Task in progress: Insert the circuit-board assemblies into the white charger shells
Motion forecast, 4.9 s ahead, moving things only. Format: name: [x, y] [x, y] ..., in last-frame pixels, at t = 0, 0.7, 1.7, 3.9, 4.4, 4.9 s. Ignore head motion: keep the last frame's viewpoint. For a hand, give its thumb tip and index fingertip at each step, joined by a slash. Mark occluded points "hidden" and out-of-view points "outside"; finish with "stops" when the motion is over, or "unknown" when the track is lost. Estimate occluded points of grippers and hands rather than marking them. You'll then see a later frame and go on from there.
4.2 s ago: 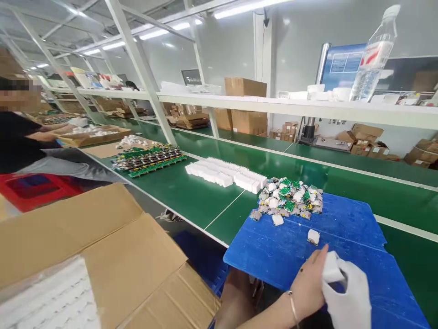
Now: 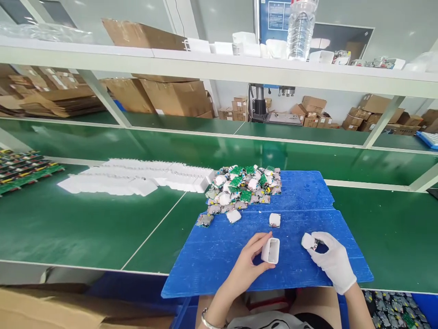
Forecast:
white charger shell: [271, 250] [273, 258] [276, 256] [326, 163] stops
circuit-board assembly with white cap: [309, 242] [280, 260] [273, 252] hidden hidden hidden
blue plastic tray: [268, 236] [268, 236] [268, 236] [285, 229] [308, 242] [369, 255]
left hand: [272, 264]/[273, 233] [269, 262]/[278, 243] [273, 265]/[276, 239] [200, 249]/[191, 243] [229, 271]/[227, 258] [317, 297]/[312, 262]
right hand: [311, 245]/[312, 236] [286, 269]/[285, 261] [294, 243]/[286, 233] [330, 188]/[331, 191] unknown

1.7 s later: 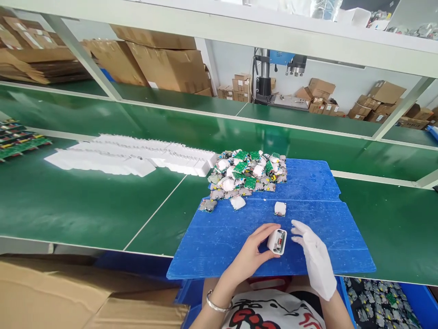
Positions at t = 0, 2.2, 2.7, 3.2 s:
white charger shell: [277, 241] [331, 154] stops
blue plastic tray: [275, 221] [289, 219] [313, 234] [372, 247]
left hand: [280, 254]/[283, 229] [203, 235]/[193, 228] [234, 258]/[231, 244] [319, 283]/[316, 252]
right hand: [303, 235]/[294, 223] [336, 179]/[337, 183] unknown

